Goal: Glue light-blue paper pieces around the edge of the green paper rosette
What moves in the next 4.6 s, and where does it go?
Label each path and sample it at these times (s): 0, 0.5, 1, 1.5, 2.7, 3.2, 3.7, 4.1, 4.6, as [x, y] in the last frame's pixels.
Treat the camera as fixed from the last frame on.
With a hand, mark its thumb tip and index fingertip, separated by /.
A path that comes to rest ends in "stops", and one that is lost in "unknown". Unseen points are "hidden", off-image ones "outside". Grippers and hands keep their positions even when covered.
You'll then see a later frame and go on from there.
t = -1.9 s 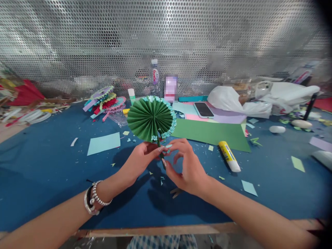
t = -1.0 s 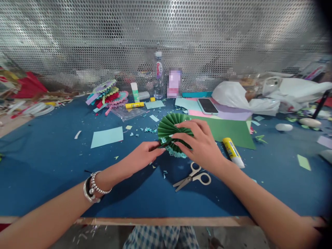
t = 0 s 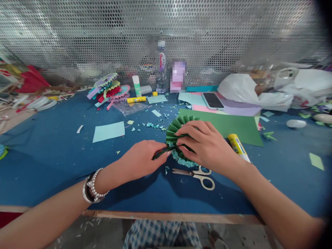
green pleated paper rosette with stem: [182, 138] [185, 148] [202, 180] [191, 185] [181, 175] stops
small light-blue paper flower: hidden hidden [174, 166] [166, 178] [162, 168] stops
left hand: [169, 153]/[165, 157] [169, 149]/[168, 141] [168, 171]/[172, 171] [159, 181]/[163, 185] [159, 171]/[158, 173] stops
right hand: [184, 145]/[180, 146] [184, 144]/[182, 145] [188, 163]/[191, 163] [178, 150]/[175, 149] [173, 155]/[172, 157] [173, 154]/[170, 152] [174, 157]/[169, 155] [174, 158]/[169, 156] [174, 158]/[170, 158]

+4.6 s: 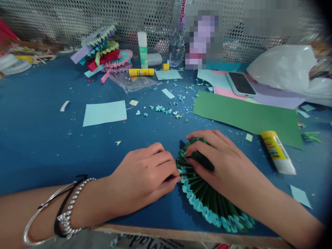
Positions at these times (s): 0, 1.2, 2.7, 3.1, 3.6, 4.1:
green pleated paper rosette with stem: [211, 187] [214, 187] [227, 147] [220, 138] [229, 133] [232, 150]
small light-blue paper flower: [181, 172] [181, 173] [180, 137] [172, 128] [168, 124] [145, 106]
left hand: [178, 178]/[176, 178] [178, 178]/[175, 177] [173, 139]/[172, 139] [171, 131]/[167, 131] [163, 129]/[162, 126] [150, 112]/[154, 123]
right hand: [195, 158]/[190, 157] [199, 159]/[187, 159] [234, 115]/[220, 113] [225, 123]/[217, 111] [234, 122]/[224, 104] [230, 118]/[238, 100]

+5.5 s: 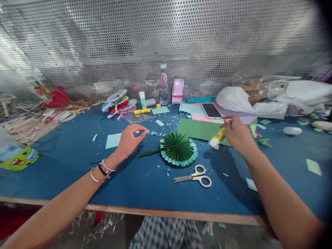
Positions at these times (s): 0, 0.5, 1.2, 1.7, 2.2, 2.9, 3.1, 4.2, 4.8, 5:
large yellow glue stick with white end: [218, 137] [196, 118] [191, 131] [192, 133] [194, 133] [196, 131] [194, 134] [190, 140] [188, 141] [187, 141]
small light-blue paper flower: [148, 131] [175, 136] [175, 139] [175, 142] [175, 142] [175, 140] [175, 141] [173, 142] stops
left hand: [147, 132]/[147, 132] [173, 137]/[176, 139] [172, 138]/[173, 143] [173, 140]/[174, 146] [173, 140]/[174, 145] [173, 139]/[175, 143] [173, 139]/[177, 143] [172, 146]/[176, 151] [171, 144]/[173, 150] [171, 143]/[172, 150]
right hand: [224, 124]/[221, 120] [192, 122]/[193, 115] [179, 138]/[181, 135] [177, 144]/[181, 139] [177, 143]/[182, 140] [177, 142]/[182, 138] [178, 142]/[180, 138] [180, 147]/[179, 138] [178, 147]/[176, 138] [177, 146]/[175, 137]

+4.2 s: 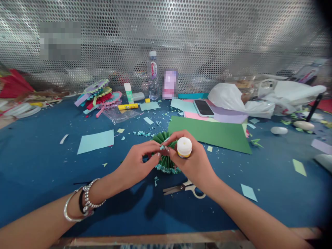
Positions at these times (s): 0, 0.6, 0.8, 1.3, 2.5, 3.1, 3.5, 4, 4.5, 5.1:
large yellow glue stick with white end: [184, 148] [181, 148] [180, 149] [184, 147] [172, 149] [172, 150] [172, 152] [169, 155] [168, 157] [183, 136]
small light-blue paper flower: [162, 148] [160, 148] [160, 147] [160, 148] [160, 148] [162, 145] hidden hidden hidden [151, 145]
left hand: [161, 153]/[166, 159] [160, 150]/[162, 157] [159, 149]/[161, 156] [157, 151]/[161, 156] [158, 144]/[154, 149] [157, 155]/[166, 142] [161, 162]/[167, 144] [163, 159]/[167, 146] [155, 152]/[163, 148] [151, 146]/[148, 145]
right hand: [171, 153]/[170, 143] [169, 154]/[166, 143] [167, 154]/[165, 142] [169, 152]/[169, 144] [174, 151]/[170, 145] [168, 156]/[166, 150] [171, 160]/[167, 148] [168, 162]/[164, 152] [163, 163]/[159, 155] [177, 143]/[176, 137]

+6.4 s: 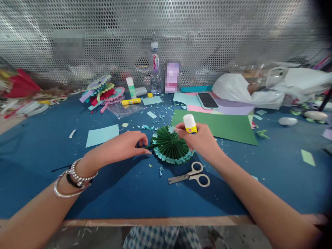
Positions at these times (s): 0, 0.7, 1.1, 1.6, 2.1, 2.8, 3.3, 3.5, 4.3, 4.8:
green pleated paper rosette with stem: [172, 144] [175, 140] [177, 143] [177, 143] [177, 143] [177, 143] [176, 142] [176, 143] [177, 139] [178, 136]
large yellow glue stick with white end: [190, 125] [189, 128] [185, 129] [181, 134] [178, 136] [183, 131] [182, 132] [181, 133] [179, 138] [174, 145]
small light-blue paper flower: [172, 129] [171, 129] [169, 132] [167, 135] stops
left hand: [151, 152]/[146, 148] [163, 144]/[157, 138] [166, 143]/[164, 133] stops
right hand: [176, 130]/[176, 132] [178, 130]/[178, 131] [177, 133]/[176, 134] [177, 138]/[175, 137] [177, 139]/[178, 138] [179, 136]/[176, 129] [177, 137]/[175, 136] [173, 138]/[175, 133] [177, 141]/[172, 135] [178, 142]/[172, 137]

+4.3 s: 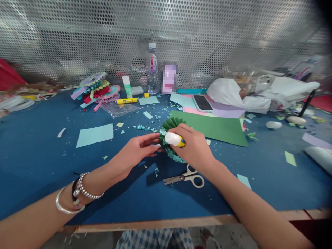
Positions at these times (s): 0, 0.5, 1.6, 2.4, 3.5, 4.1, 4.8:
green pleated paper rosette with stem: [174, 140] [175, 137] [175, 141] [174, 138] [165, 121] [166, 119] [162, 126]
large yellow glue stick with white end: [175, 140] [171, 147] [180, 136] [178, 146] [161, 143] [167, 134] [167, 134]
left hand: [161, 145]/[161, 134] [161, 145]/[161, 135] [160, 145]/[161, 135] [160, 143]/[161, 134] [148, 133]/[146, 132] [153, 137]/[153, 127] [148, 136]/[150, 131]
right hand: [174, 142]/[168, 136] [174, 143]/[168, 138] [179, 140]/[174, 140] [182, 145]/[173, 142] [162, 149]/[163, 140] [166, 139]/[167, 132] [166, 139]/[168, 132]

